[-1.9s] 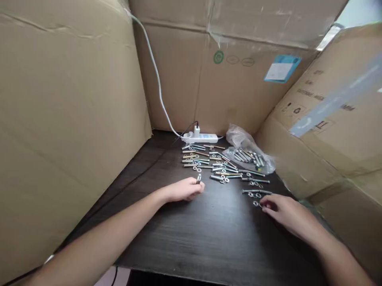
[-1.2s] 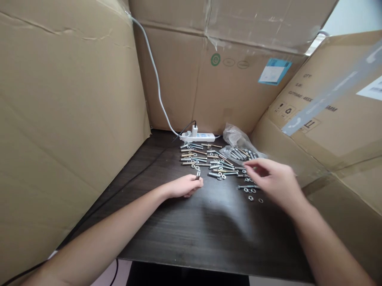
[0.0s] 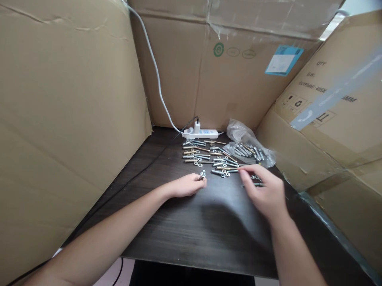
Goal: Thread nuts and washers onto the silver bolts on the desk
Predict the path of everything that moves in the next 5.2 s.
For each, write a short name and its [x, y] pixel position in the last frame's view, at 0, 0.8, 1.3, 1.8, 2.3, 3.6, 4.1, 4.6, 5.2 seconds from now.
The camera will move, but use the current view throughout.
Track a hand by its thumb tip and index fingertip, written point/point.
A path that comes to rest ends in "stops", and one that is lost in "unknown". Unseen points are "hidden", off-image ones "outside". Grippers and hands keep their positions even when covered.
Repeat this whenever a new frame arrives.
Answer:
thin spring washer: [264, 199] [262, 199] [200, 172] [202, 177] [202, 179] hidden hidden hidden hidden
silver hex nut: [257, 197] [257, 197] [257, 197] [257, 197] [257, 197] [205, 172] [205, 174] [206, 179] [207, 181]
right hand: [243, 174]/[240, 173] [264, 201]/[264, 199] [207, 173]/[201, 172] [209, 178]/[199, 172] [206, 179]/[201, 177] [209, 176]/[205, 170] [207, 179]/[205, 174] [206, 178]/[217, 186] [208, 181]/[211, 184]

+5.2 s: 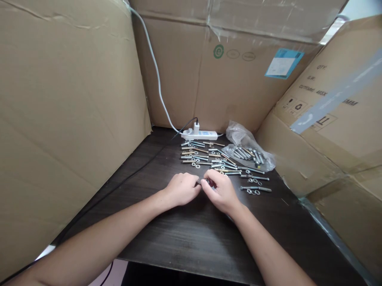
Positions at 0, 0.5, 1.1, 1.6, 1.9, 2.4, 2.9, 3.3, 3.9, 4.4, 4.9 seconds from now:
right hand: [204, 182]/[207, 185] [207, 183]/[210, 183] [205, 183]/[210, 186] [207, 183]/[209, 185] [207, 179]/[212, 188] [206, 178]/[212, 187] [205, 178]/[211, 186] [204, 177]/[214, 189] [204, 182]/[207, 183] [203, 183]/[206, 184] [203, 184]/[208, 187]

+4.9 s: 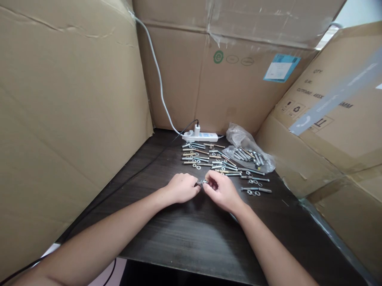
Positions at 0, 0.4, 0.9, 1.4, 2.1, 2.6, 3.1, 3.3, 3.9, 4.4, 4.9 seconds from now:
silver bolt: [199, 183] [199, 183] [199, 184] [198, 184] [204, 180] [217, 170] [253, 154] [255, 154] hidden hidden hidden
long silver bolt: [256, 189] [256, 189] [256, 189] [256, 189] [256, 189] [256, 189] [256, 189] [256, 189] [256, 188] [241, 187] [214, 187]
left hand: [199, 186]/[193, 191] [198, 187]/[193, 190] [200, 187]/[193, 190] [201, 186]/[193, 191] [204, 186]/[197, 190] [206, 188]/[199, 192] [204, 189]/[196, 195] [204, 189]/[196, 195] [204, 190]/[195, 196] [205, 192]/[201, 192] [208, 194]/[204, 194]
right hand: [204, 184]/[209, 187] [205, 184]/[209, 184] [203, 183]/[209, 189] [202, 184]/[209, 190] [210, 172]/[216, 182] [215, 172]/[214, 171] [254, 153]/[254, 153] [257, 154]/[256, 153] [266, 191]/[262, 188] [253, 185]/[248, 184] [220, 187]/[216, 186]

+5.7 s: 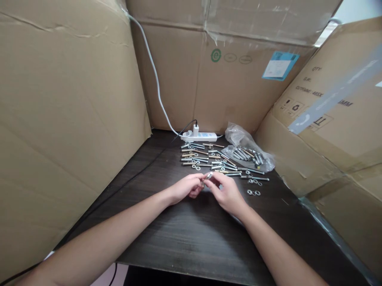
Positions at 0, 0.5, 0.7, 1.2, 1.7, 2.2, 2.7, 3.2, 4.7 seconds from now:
silver flat washer: [257, 193] [257, 193] [257, 193] [258, 192] [245, 182] [203, 180] [203, 181] [203, 177] [205, 181]
thin spring washer: [254, 193] [254, 193] [254, 193] [254, 193] [254, 193] [254, 193] [254, 193] hidden [207, 178]
left hand: [202, 189]/[204, 186] [207, 179]/[204, 187] [208, 179]/[207, 186] [207, 180]/[202, 191] [207, 181]/[198, 190] [208, 186]/[196, 193] [207, 186]/[201, 194] [208, 183]/[204, 190] [208, 188]/[199, 195]
right hand: [206, 182]/[204, 183] [204, 185]/[202, 186] [213, 187]/[207, 181] [260, 194]/[257, 189] [245, 183]/[246, 184] [205, 176]/[205, 178] [205, 179]/[202, 179] [223, 180]/[219, 173] [211, 178]/[204, 174]

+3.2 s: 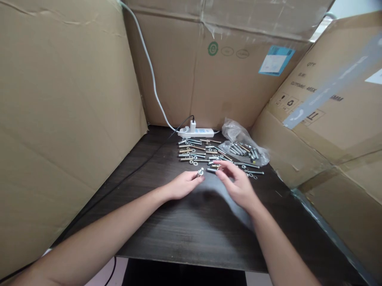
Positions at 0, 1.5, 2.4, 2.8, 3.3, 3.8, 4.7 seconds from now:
left hand: [205, 178]/[202, 185] [206, 182]/[197, 189] [206, 184]/[194, 190] [206, 183]/[194, 189] [205, 185]/[197, 192] [205, 182]/[195, 189] [206, 183]/[192, 186]
right hand: [220, 174]/[216, 167] [209, 172]/[201, 169] [211, 177]/[200, 170] [210, 179]/[198, 168] [210, 181]/[196, 170] [210, 177]/[206, 173] [245, 189]/[244, 185]

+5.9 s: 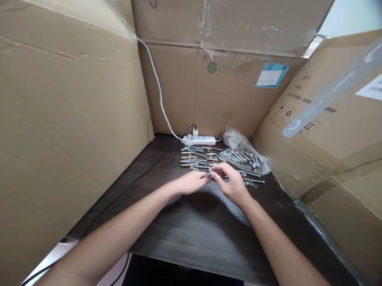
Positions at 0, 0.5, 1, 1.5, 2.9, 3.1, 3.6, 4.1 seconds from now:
silver hex nut: [211, 171] [216, 176] [217, 176] [216, 178] [215, 179] [215, 178] [208, 170] [204, 171]
right hand: [214, 175]/[212, 172] [216, 175]/[223, 184] [219, 181]/[220, 181] [218, 181]/[223, 185] [216, 177]/[225, 190] [215, 180]/[221, 185] [210, 181]/[210, 175] [207, 182]/[205, 178]

